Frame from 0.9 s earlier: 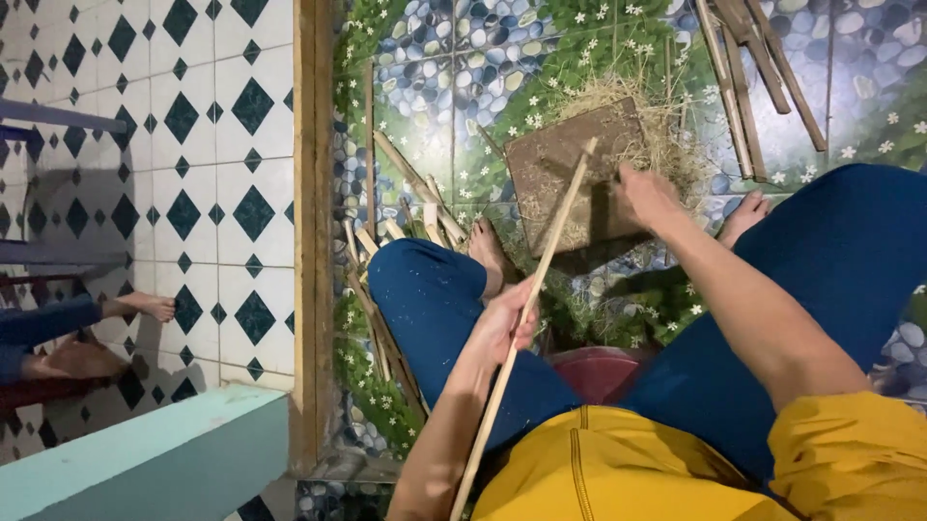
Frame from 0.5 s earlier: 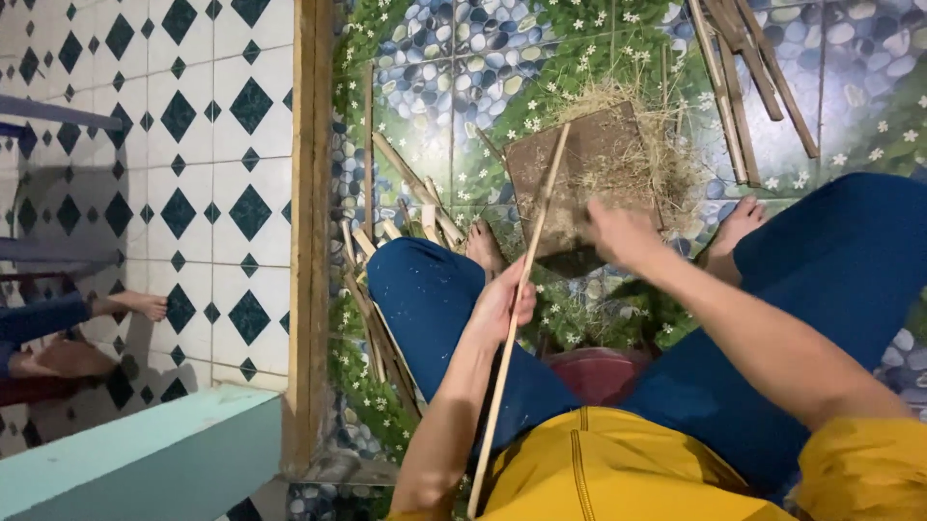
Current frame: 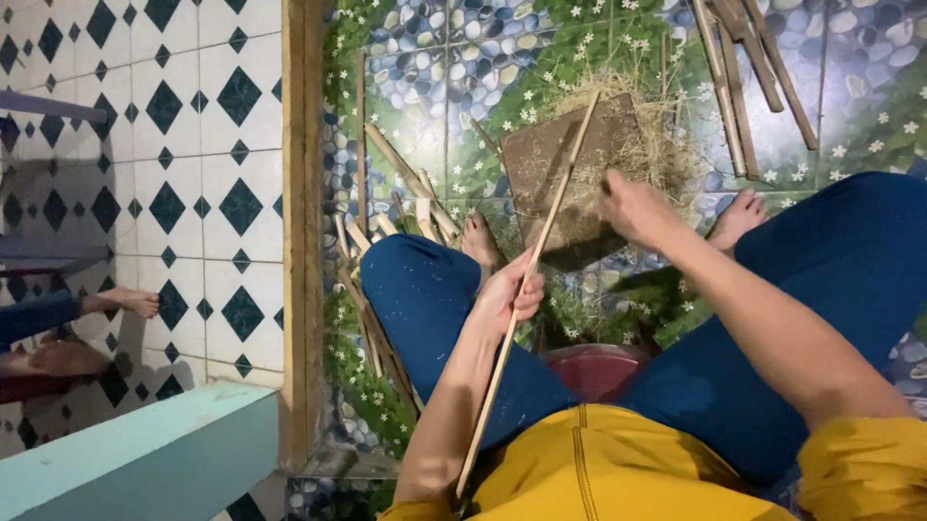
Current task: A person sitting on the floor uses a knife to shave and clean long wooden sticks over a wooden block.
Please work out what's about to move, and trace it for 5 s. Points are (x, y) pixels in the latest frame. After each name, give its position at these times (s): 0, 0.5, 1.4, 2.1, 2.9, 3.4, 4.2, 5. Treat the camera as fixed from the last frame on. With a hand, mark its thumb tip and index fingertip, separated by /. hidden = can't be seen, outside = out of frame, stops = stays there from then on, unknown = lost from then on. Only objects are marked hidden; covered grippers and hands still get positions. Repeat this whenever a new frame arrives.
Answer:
dark-bladed knife: (589, 178) (636, 137) (572, 175) (554, 247) (582, 188) (578, 168) (577, 196) (540, 232)
left hand: (533, 257)/(543, 241) (534, 273)/(548, 254) (525, 267)/(530, 250) (536, 271)/(532, 256) (526, 259)/(532, 246) (530, 253)/(541, 240) (528, 261)/(535, 249) (513, 259)/(519, 256)
right hand: (602, 212)/(606, 197) (637, 165)/(643, 159) (616, 200)/(607, 189) (597, 251)/(585, 245) (607, 221)/(608, 209) (611, 214)/(611, 200) (607, 224)/(601, 215) (585, 230)/(576, 227)

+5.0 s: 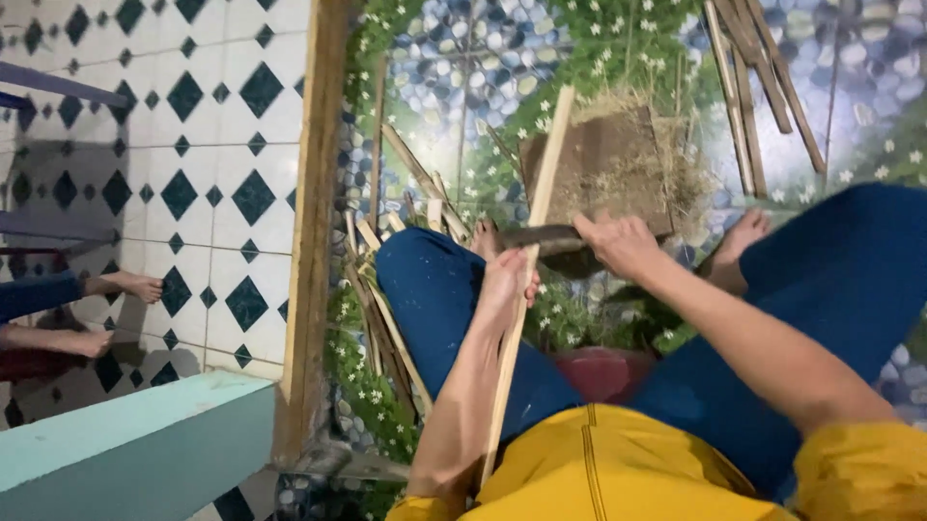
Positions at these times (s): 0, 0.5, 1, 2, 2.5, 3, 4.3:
long flat bamboo stick: (527, 269) (538, 275) (537, 279) (538, 211) (559, 208) stops
dark-bladed knife: (552, 233) (560, 237) (571, 208) (567, 240) (559, 247) (577, 213) (555, 249)
left hand: (524, 257)/(529, 256) (542, 266)/(548, 253) (536, 272)/(540, 258) (549, 257)/(550, 256) (560, 271)/(557, 264) (555, 275)/(559, 260) (548, 270)/(543, 274)
right hand: (596, 233)/(588, 230) (606, 247)/(599, 239) (613, 225)/(607, 215) (599, 259)/(592, 245) (596, 253)/(580, 239) (615, 233)/(602, 221) (601, 250)/(582, 246)

